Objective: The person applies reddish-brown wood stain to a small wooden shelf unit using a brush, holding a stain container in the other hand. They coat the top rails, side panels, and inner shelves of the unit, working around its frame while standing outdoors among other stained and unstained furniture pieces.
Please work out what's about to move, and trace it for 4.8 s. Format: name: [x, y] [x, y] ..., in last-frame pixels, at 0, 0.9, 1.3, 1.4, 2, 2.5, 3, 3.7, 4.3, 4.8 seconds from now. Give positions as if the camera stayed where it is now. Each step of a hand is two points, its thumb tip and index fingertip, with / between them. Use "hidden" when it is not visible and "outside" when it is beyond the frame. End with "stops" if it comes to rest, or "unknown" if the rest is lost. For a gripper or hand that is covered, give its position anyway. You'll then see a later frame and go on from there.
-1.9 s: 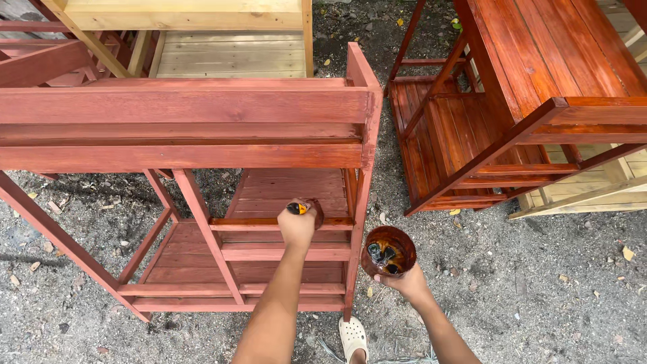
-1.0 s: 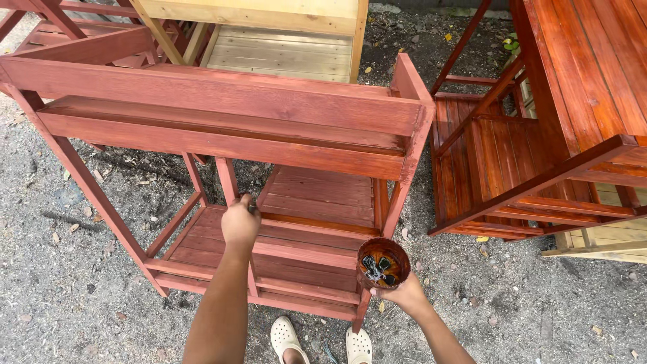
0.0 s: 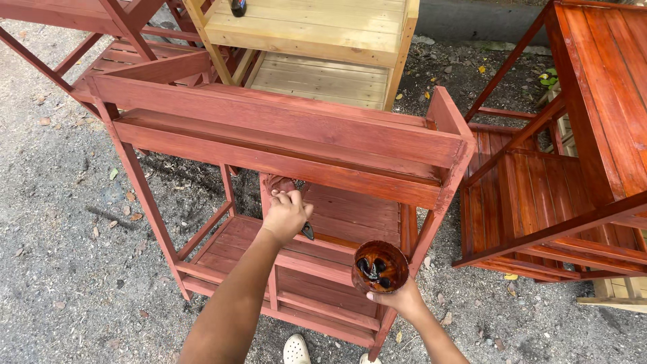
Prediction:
paintbrush with yellow and black handle: [292, 204] [288, 204] [285, 200] [284, 196] [295, 215] [294, 225] [297, 227] [325, 233] [295, 230] [282, 251]
cut plastic stain container: [379, 269] [381, 273] [388, 278] [385, 277] [395, 273] [391, 270] [393, 274] [395, 282] [391, 283] [382, 291]
left hand: [298, 209]/[298, 201] [291, 208]/[293, 203] [295, 200]/[288, 194] [296, 195]/[287, 188] [298, 222]/[297, 212] [299, 228]/[299, 222] [302, 227]/[302, 221] [328, 240]/[333, 230] [296, 235]/[302, 227] [291, 255]/[287, 243]
right hand: [368, 295]/[377, 267] [370, 300]/[379, 272] [377, 304]/[387, 276] [375, 303]/[384, 275] [384, 299]/[392, 271] [381, 298]/[389, 268] [383, 302]/[391, 272] [384, 310]/[393, 280] [379, 309]/[388, 284] [370, 318]/[384, 286]

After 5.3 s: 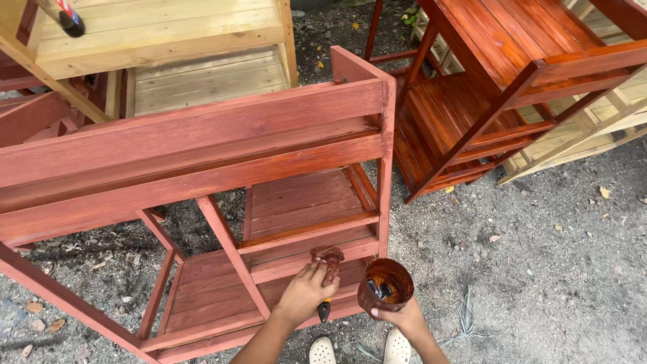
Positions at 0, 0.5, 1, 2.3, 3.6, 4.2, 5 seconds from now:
paintbrush with yellow and black handle: [326, 281] [369, 240] [257, 262] [330, 251] [383, 229] [314, 242] [248, 279]
cut plastic stain container: [385, 287] [416, 286] [400, 278] [403, 278] [440, 300] [407, 290] [379, 294]
left hand: [320, 292]/[335, 278] [370, 246]/[376, 235] [267, 264]/[261, 259] [331, 259]/[337, 253] [386, 238]/[390, 233] [316, 261]/[320, 246] [252, 289]/[256, 281]
right hand: [375, 311]/[381, 286] [401, 308]/[410, 285] [390, 307]/[393, 287] [393, 304]/[394, 280] [420, 321]/[434, 300] [391, 314]/[400, 292] [365, 320]/[374, 296]

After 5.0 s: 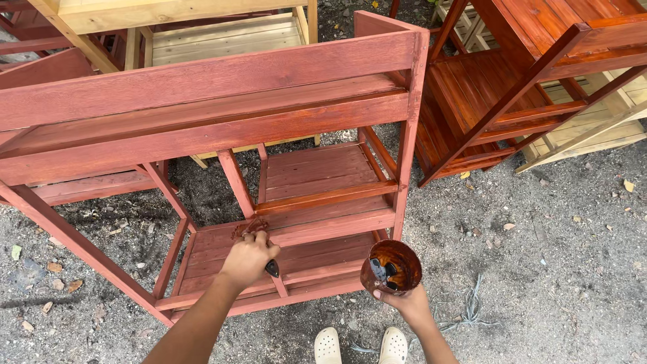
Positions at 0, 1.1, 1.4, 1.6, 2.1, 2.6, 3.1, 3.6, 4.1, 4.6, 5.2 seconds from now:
paintbrush with yellow and black handle: [261, 247] [269, 250] [265, 248] [244, 245] [242, 192] [255, 224] [232, 215] [222, 173] [242, 189] [258, 218] [245, 192]
cut plastic stain container: [391, 269] [374, 266] [375, 262] [371, 262] [350, 255] [350, 262] [353, 265] [343, 269] [333, 274] [334, 275] [344, 279]
left hand: [264, 256]/[269, 249] [268, 258]/[272, 252] [266, 258]/[271, 253] [248, 255]/[253, 239] [250, 192]/[244, 199] [263, 224]/[258, 222] [235, 223]/[235, 203] [234, 166]/[222, 159] [250, 186]/[239, 187] [262, 214]/[252, 225] [252, 196]/[246, 195]
right hand: [376, 294]/[386, 271] [363, 292]/[371, 268] [362, 290]/[371, 267] [359, 289]/[366, 267] [338, 283]/[347, 259] [339, 288]/[348, 259] [342, 294]/[351, 264] [327, 296]/[342, 270] [314, 295]/[331, 274] [314, 297]/[332, 274] [323, 302]/[338, 285]

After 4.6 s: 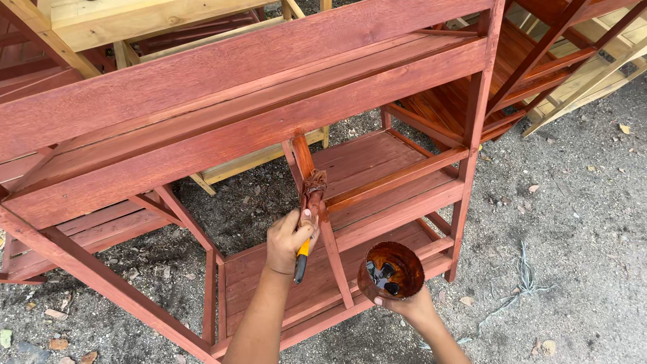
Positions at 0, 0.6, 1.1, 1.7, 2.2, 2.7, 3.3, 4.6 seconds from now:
paintbrush with yellow and black handle: [308, 222] [292, 195] [307, 218] [301, 219] [321, 264] [305, 222] [324, 282] [337, 313]
cut plastic stain container: [391, 272] [402, 273] [400, 275] [390, 277] [390, 285] [395, 287] [370, 259] [391, 278]
left hand: [311, 217]/[304, 231] [300, 197]/[293, 197] [316, 222]/[307, 223] [308, 216]/[299, 221] [330, 263]/[323, 256] [313, 222]/[305, 224] [332, 282]/[326, 280] [344, 306]/[343, 301]
right hand: [378, 300]/[388, 272] [388, 304]/[396, 282] [384, 304]/[393, 277] [376, 306]/[385, 279] [377, 313]/[388, 284] [390, 316]/[395, 283] [363, 281]/[370, 247] [384, 297]/[392, 266]

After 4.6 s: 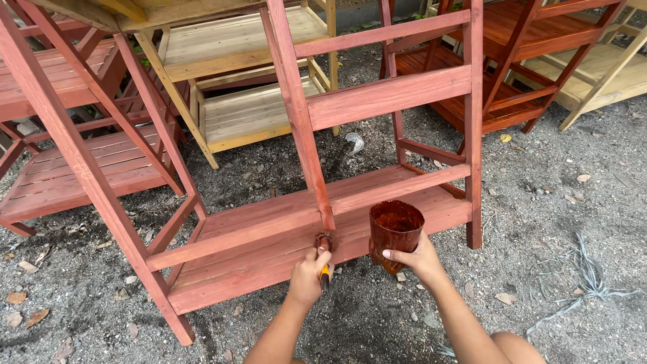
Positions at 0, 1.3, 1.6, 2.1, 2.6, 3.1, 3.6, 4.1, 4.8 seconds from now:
paintbrush with yellow and black handle: [323, 259] [299, 143] [286, 77] [334, 201] [346, 267] [313, 205] [295, 138] [248, 60] [385, 107]
cut plastic stain container: [395, 233] [400, 224] [399, 222] [393, 225] [408, 231] [400, 220] [402, 197] [414, 170] [471, 145]
left hand: [333, 251]/[331, 244] [308, 133]/[298, 140] [298, 77]/[290, 68] [343, 201]/[346, 196] [357, 271]/[361, 264] [324, 198]/[315, 204] [303, 134]/[296, 134] [259, 54]/[249, 57] [391, 97]/[375, 96]
right hand: [385, 252]/[398, 223] [391, 250]/[408, 212] [388, 246]/[406, 210] [382, 249]/[398, 216] [397, 254]/[412, 223] [391, 245]/[405, 212] [391, 218]/[403, 186] [413, 192]/[415, 166] [482, 169]/[470, 135]

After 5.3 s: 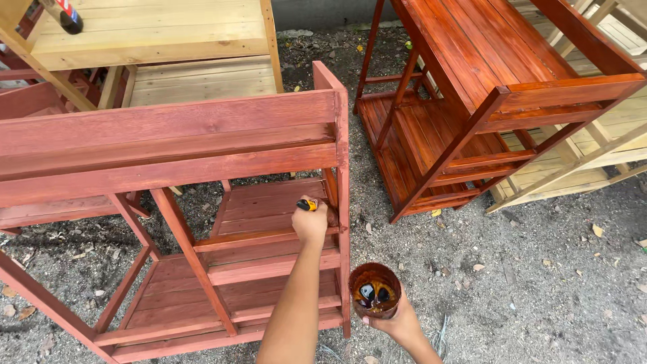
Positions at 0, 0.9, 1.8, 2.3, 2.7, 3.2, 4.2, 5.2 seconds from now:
paintbrush with yellow and black handle: [315, 208] [268, 254] [308, 290] [300, 303] [285, 311] [305, 266] [320, 252] [333, 254]
cut plastic stain container: [374, 290] [344, 277] [342, 289] [333, 300] [362, 307] [378, 310] [381, 310] [388, 310]
left hand: [322, 194]/[315, 197] [282, 253]/[274, 239] [319, 287]/[313, 277] [309, 295]/[306, 291] [286, 304]/[286, 296] [303, 256]/[299, 255] [328, 242]/[323, 240] [338, 256]/[330, 243]
right hand: [364, 320]/[382, 278] [337, 308]/[351, 259] [329, 323]/[344, 268] [326, 334]/[337, 281] [351, 336]/[354, 310] [365, 337]/[369, 313] [369, 336]/[375, 315] [376, 338]/[381, 319]

